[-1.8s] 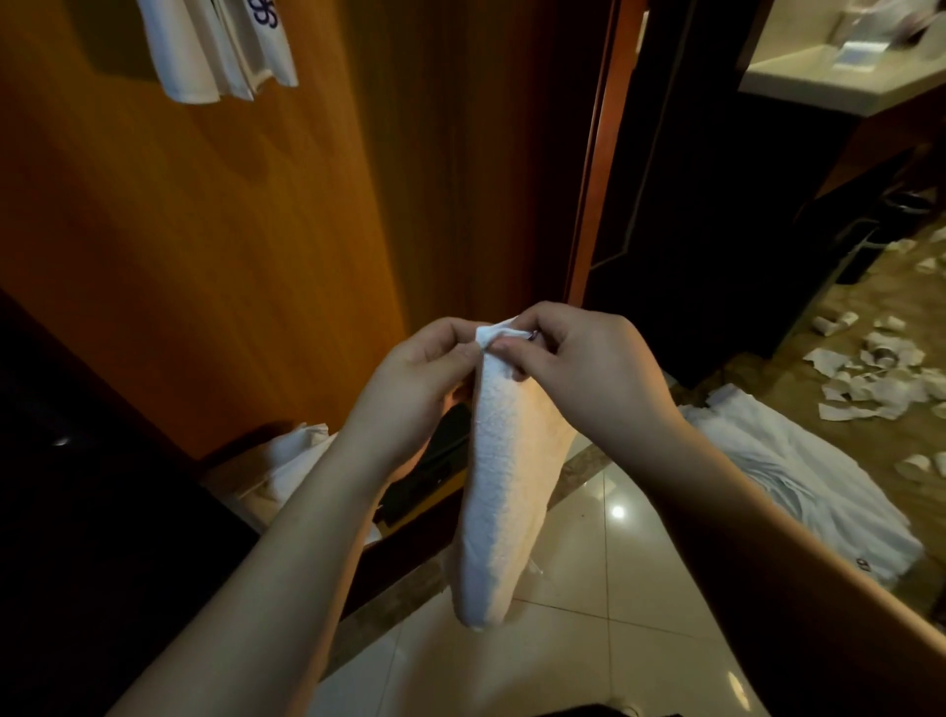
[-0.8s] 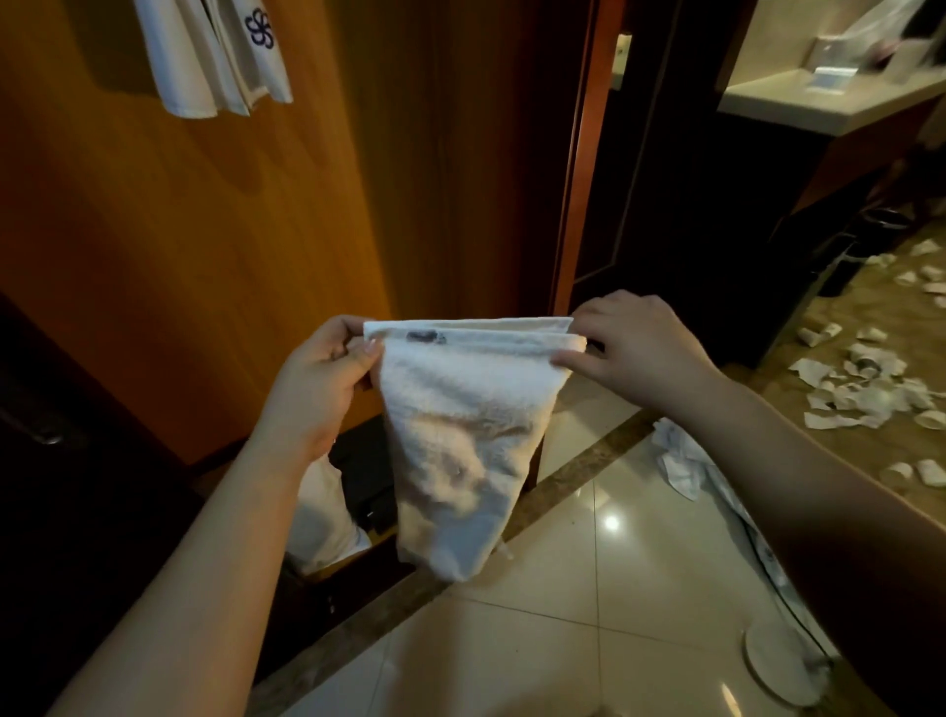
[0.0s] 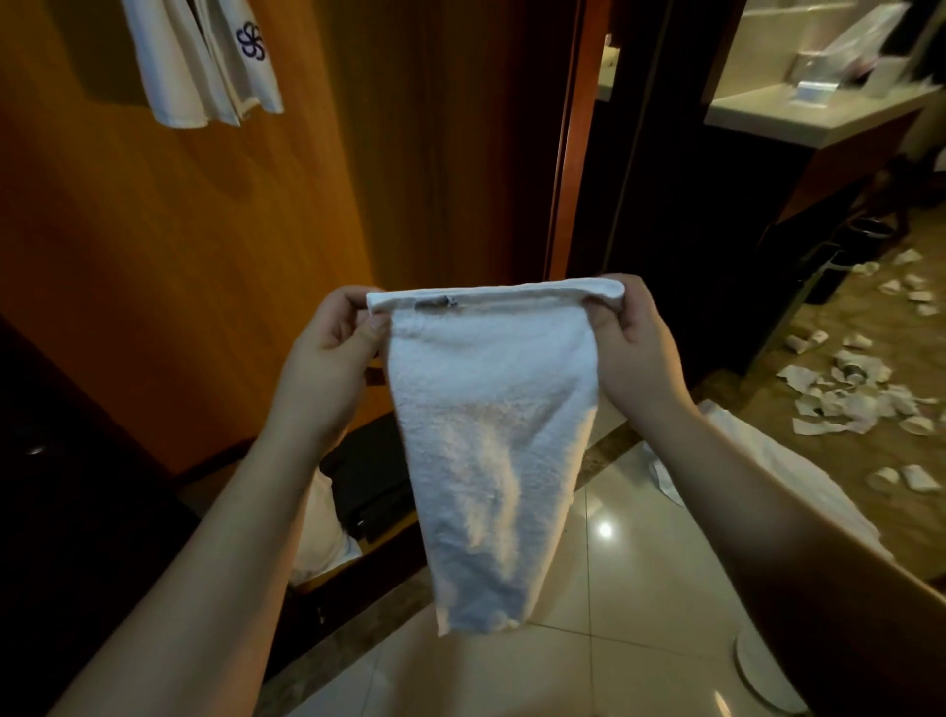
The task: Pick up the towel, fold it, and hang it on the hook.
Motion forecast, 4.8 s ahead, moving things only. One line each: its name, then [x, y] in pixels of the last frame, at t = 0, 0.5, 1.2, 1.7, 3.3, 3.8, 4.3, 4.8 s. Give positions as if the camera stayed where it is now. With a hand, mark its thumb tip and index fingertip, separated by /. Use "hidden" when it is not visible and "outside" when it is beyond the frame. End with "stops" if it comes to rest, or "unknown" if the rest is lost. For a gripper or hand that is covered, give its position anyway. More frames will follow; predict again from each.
white towel with purple flower and label: [491, 436] [495, 434] [471, 441] [477, 449] [468, 501] [483, 498] [484, 473] [495, 450]
left hand: [382, 302]/[400, 301] [381, 304]/[398, 296] [378, 332]/[392, 327] [395, 377]/[397, 355] [434, 400]/[442, 378] [490, 383]/[488, 385] [468, 341]/[481, 369] [482, 325]/[491, 318]
right hand: [589, 295]/[581, 288] [590, 298]/[594, 323] [547, 347]/[532, 345] [538, 332]/[522, 346] [473, 399]/[461, 390] [470, 446]/[462, 420] [477, 387]/[457, 364] [487, 291]/[468, 241]

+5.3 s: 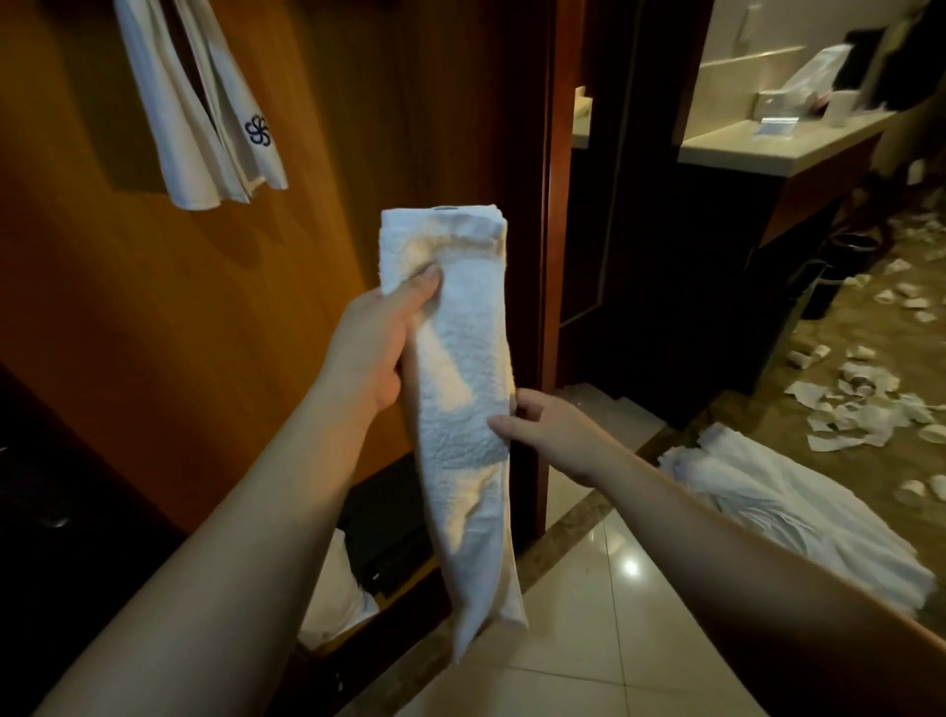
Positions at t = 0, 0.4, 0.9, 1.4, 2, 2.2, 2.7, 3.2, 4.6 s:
white towel with purple flower and label: [461, 421] [463, 405] [469, 416] [470, 399] [499, 436] [502, 452] [496, 424] [482, 358] [496, 306]
left hand: [441, 273]/[440, 283] [433, 243]/[429, 259] [440, 226]/[439, 237] [429, 228]/[424, 240] [457, 230]/[448, 246] [444, 266]/[429, 283] [448, 369]/[482, 387] [447, 361]/[470, 349] [355, 389]/[355, 384]
right hand: [480, 422]/[480, 416] [496, 398]/[485, 379] [483, 388]/[510, 336] [504, 357]/[500, 352] [505, 462]/[491, 446] [515, 453]/[489, 439] [507, 319]/[496, 323] [514, 231]/[482, 253] [610, 204]/[597, 236]

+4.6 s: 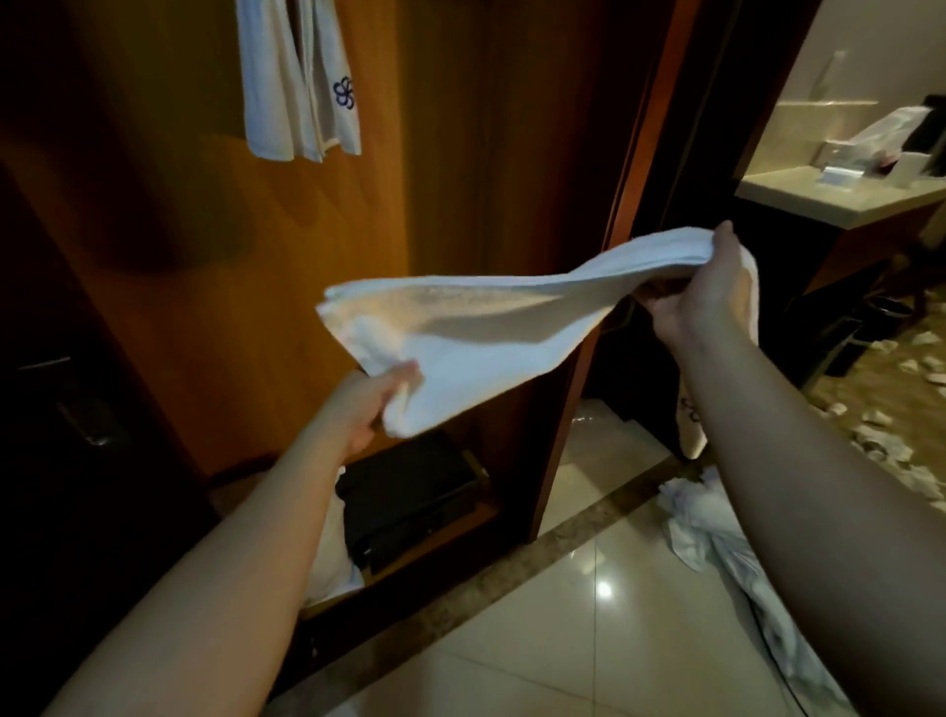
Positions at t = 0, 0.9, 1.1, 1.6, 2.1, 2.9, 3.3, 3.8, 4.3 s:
white towel with purple flower and label: [569, 303] [559, 369] [558, 370] [583, 376] [590, 389] [543, 281] [541, 185] [554, 104] [437, 26]
left hand: [413, 361]/[410, 356] [354, 385]/[355, 410] [384, 411]/[382, 415] [410, 488]/[412, 472] [423, 490]/[406, 472] [515, 470]/[503, 460] [537, 275]/[591, 294] [487, 137]/[515, 153] [338, 20]/[357, 39]
right hand: [707, 221]/[680, 251] [661, 332]/[642, 339] [647, 356]/[630, 335] [658, 342]/[643, 332] [682, 342]/[668, 336] [612, 226]/[578, 226] [587, 135]/[550, 153] [575, 53]/[539, 88] [490, 25]/[491, 38]

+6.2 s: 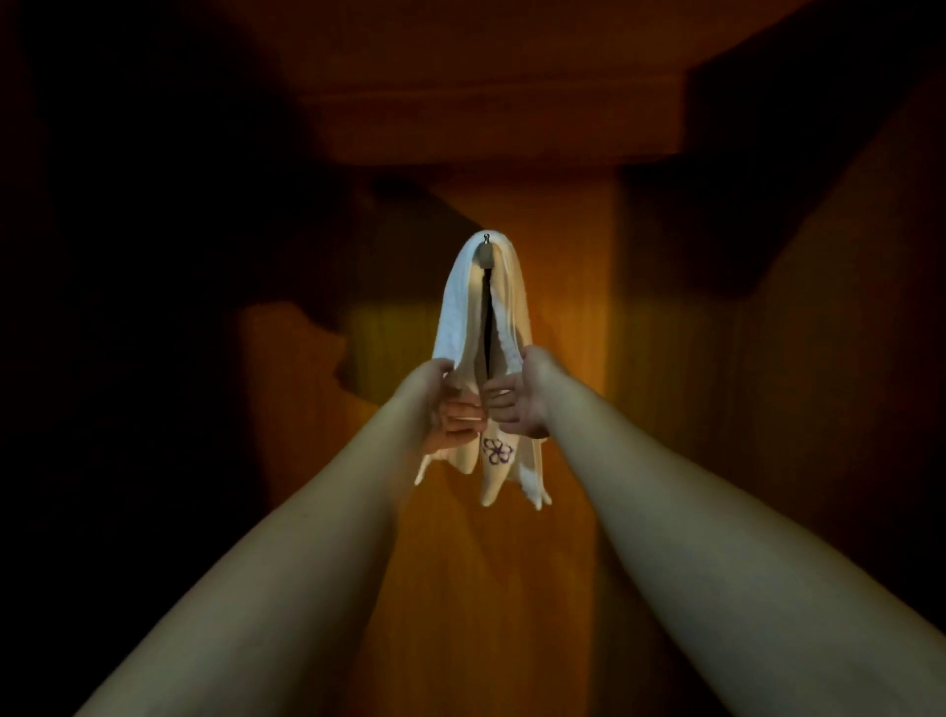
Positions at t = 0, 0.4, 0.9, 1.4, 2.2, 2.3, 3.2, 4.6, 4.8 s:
white towel with purple flower and label: [476, 333] [456, 370] [456, 398] stops
left hand: [455, 371]/[486, 405] [437, 472]/[424, 479] outside outside unknown
right hand: [520, 352]/[489, 396] [513, 440]/[527, 467] outside unknown

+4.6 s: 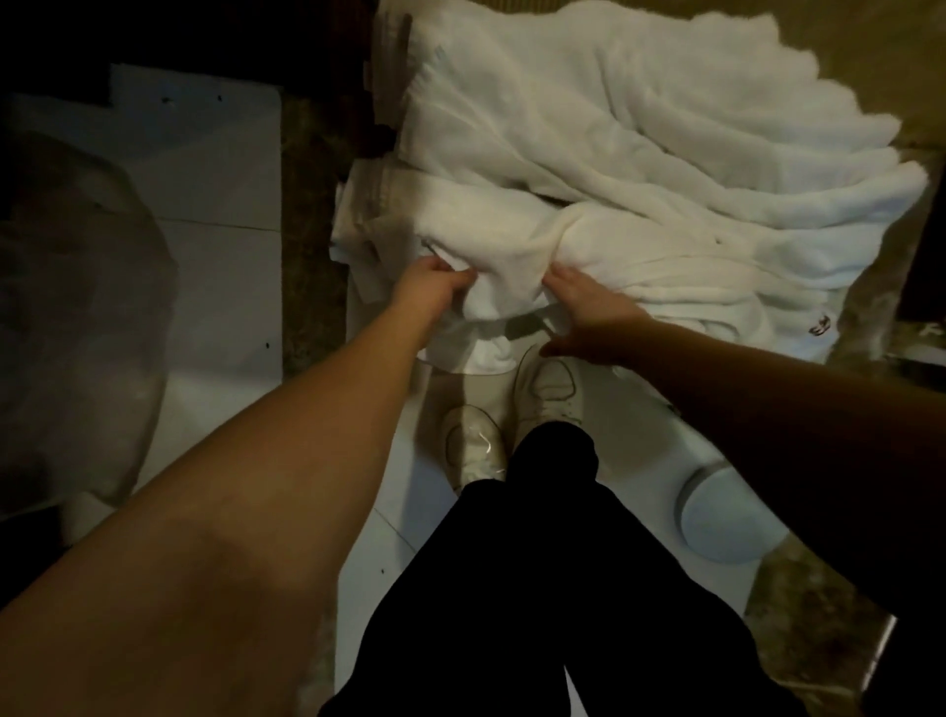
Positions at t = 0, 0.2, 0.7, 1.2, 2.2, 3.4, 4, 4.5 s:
white terry towel: [599, 266] [600, 266] [657, 273] hidden hidden hidden hidden hidden
left hand: [473, 271]/[459, 280] [460, 264]/[463, 272] [547, 201]/[552, 213] unknown
right hand: [535, 353]/[542, 265] [515, 346]/[538, 266] [609, 275]/[605, 232] unknown

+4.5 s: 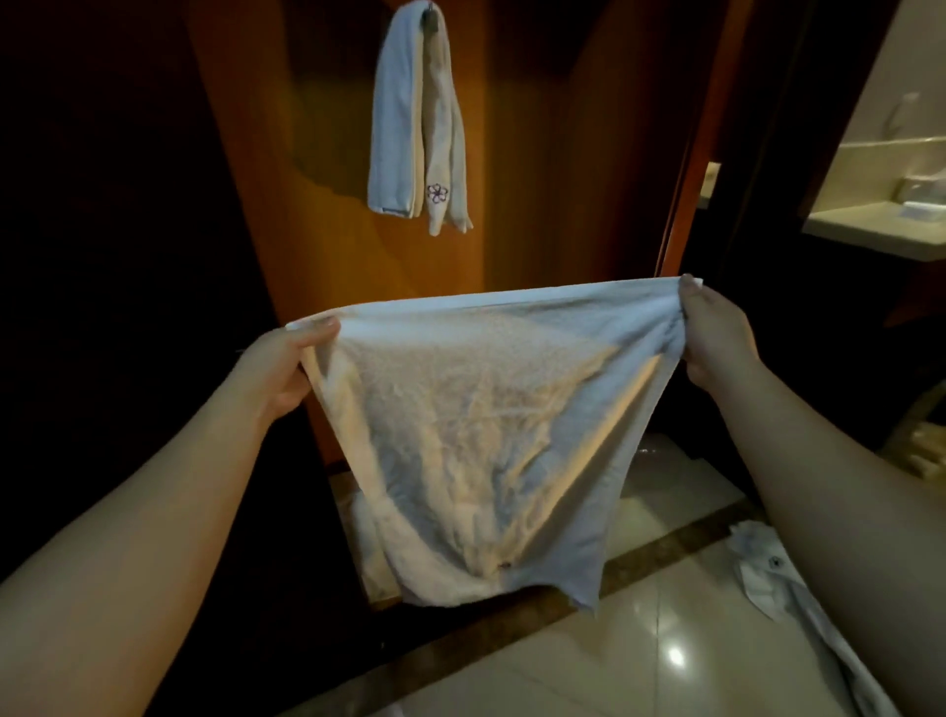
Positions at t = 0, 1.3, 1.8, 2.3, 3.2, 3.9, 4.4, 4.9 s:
white terry towel: [491, 432] [434, 658] [435, 661] [446, 627] [494, 552] [591, 571] [581, 521] [550, 495]
left hand: [344, 327]/[351, 327] [431, 448]/[473, 464] [454, 462]/[479, 477] [437, 478]/[425, 461] [391, 394]/[380, 372] [615, 477]/[561, 429] [480, 439]/[487, 424] [463, 367]/[470, 343]
right hand: [678, 275]/[659, 293] [463, 490]/[455, 459] [443, 537]/[467, 466] [489, 468]/[466, 452] [625, 410]/[601, 406] [578, 370]/[553, 369] [681, 361]/[651, 360] [684, 322]/[657, 318]

